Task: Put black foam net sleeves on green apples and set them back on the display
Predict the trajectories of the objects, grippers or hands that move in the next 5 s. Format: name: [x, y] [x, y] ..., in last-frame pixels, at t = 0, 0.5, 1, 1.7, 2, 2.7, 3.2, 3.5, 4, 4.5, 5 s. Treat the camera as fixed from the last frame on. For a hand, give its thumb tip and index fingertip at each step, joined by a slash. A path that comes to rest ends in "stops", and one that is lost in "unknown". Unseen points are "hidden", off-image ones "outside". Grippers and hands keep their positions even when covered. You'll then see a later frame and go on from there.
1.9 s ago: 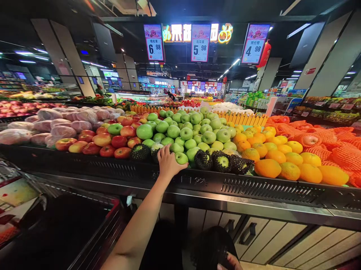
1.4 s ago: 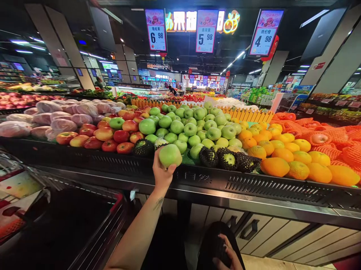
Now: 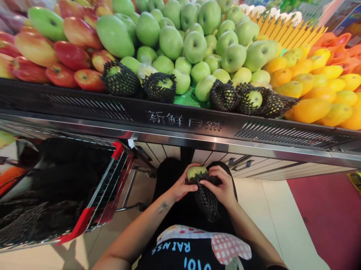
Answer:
green apple: [197, 175] [201, 180] [204, 179] [205, 176] [201, 179] [205, 175] [206, 175] [204, 176] [184, 144] [192, 87] [195, 92]
black foam net sleeve: [205, 197] [204, 187] [207, 182] [203, 178] [201, 176] [202, 175] [203, 174] [203, 172] [186, 141] [192, 87] [195, 92]
left hand: [196, 190]/[198, 166] [195, 171]/[200, 170] [196, 168]/[193, 173] [207, 194]/[200, 164] [203, 189]/[196, 166] [190, 177]/[190, 177] [191, 176]/[192, 176] [196, 187]/[194, 168] [196, 154]/[175, 129] [201, 97]/[187, 67] [200, 100]/[185, 70]
right hand: [201, 182]/[207, 179] [210, 167]/[201, 174] unknown

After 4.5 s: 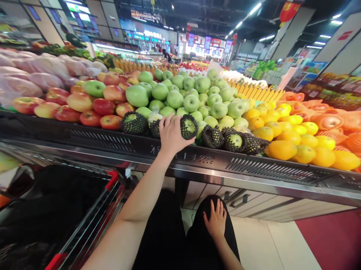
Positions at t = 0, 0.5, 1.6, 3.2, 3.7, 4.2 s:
green apple: [188, 127] [189, 129] [200, 123] [193, 129] stops
black foam net sleeve: [188, 127] [189, 129] [200, 122] [193, 128] stops
green apple: [201, 129] [201, 129] [226, 120] hidden hidden [207, 237]
left hand: [194, 137]/[184, 118] [193, 139]/[183, 119] [207, 130]/[195, 116] [108, 193]/[99, 207] [90, 191]/[83, 206] [63, 201]/[49, 195]
right hand: [206, 211]/[212, 201] [210, 140]/[211, 121] [215, 121]/[235, 115] unknown

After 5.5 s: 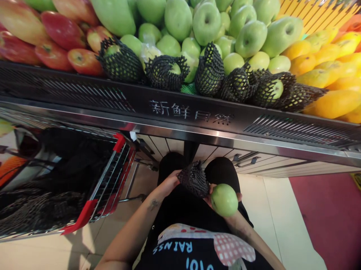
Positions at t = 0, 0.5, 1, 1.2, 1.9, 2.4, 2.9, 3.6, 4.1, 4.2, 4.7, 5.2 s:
green apple: [224, 200] [208, 194] [211, 188] [208, 186] [207, 184] [195, 179] [200, 182] [201, 181] [204, 176] [203, 176] [201, 179] [202, 175]
black foam net sleeve: [194, 179] [175, 187] [208, 197] [201, 197] [200, 188] [197, 186] [201, 184] [203, 182] [200, 176] [200, 176] [199, 180] [199, 176]
left hand: [184, 175]/[184, 171] [188, 169]/[193, 166] [215, 185]/[215, 185] [207, 180]/[205, 182] unknown
right hand: [241, 196]/[212, 191] [214, 193]/[202, 182] [209, 184]/[211, 177] [203, 186]/[205, 177] [210, 186]/[213, 177] unknown

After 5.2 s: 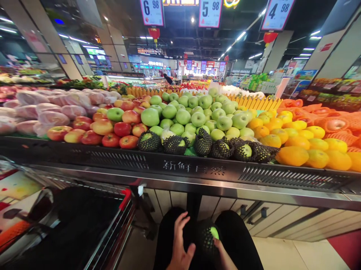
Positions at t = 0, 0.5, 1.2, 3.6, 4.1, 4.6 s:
green apple: [208, 238] [204, 243] [186, 202] [165, 122] stops
black foam net sleeve: [205, 239] [203, 245] [185, 205] [165, 122] stops
black foam net sleeve: hidden hidden hidden hidden [99, 204] [210, 243]
left hand: [192, 241]/[188, 218] [205, 260]/[200, 227] [192, 211]/[175, 193] unknown
right hand: [214, 237]/[203, 237] [213, 246]/[208, 228] [217, 226]/[225, 212] [221, 225]/[227, 212] [221, 223]/[229, 213] [210, 241]/[201, 227]

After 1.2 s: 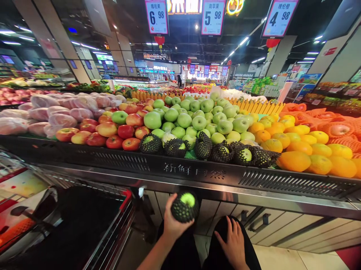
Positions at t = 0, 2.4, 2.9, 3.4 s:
green apple: [185, 206] [166, 125] stops
black foam net sleeve: [184, 208] [166, 125] stops
black foam net sleeve: hidden hidden [99, 205] [208, 249]
right hand: [216, 232]/[225, 218] [220, 231]/[227, 217] [220, 229]/[229, 219] [208, 247]/[199, 232]

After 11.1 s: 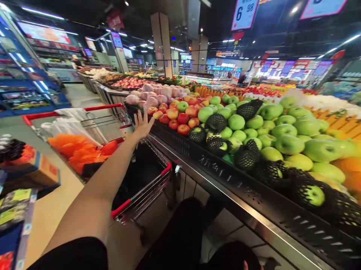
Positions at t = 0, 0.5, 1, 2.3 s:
black foam net sleeve: hidden hidden [161, 179] outside
left hand: [156, 119]/[149, 113] [156, 166]/[150, 167] [161, 175]/[166, 170] [251, 249]/[245, 246]

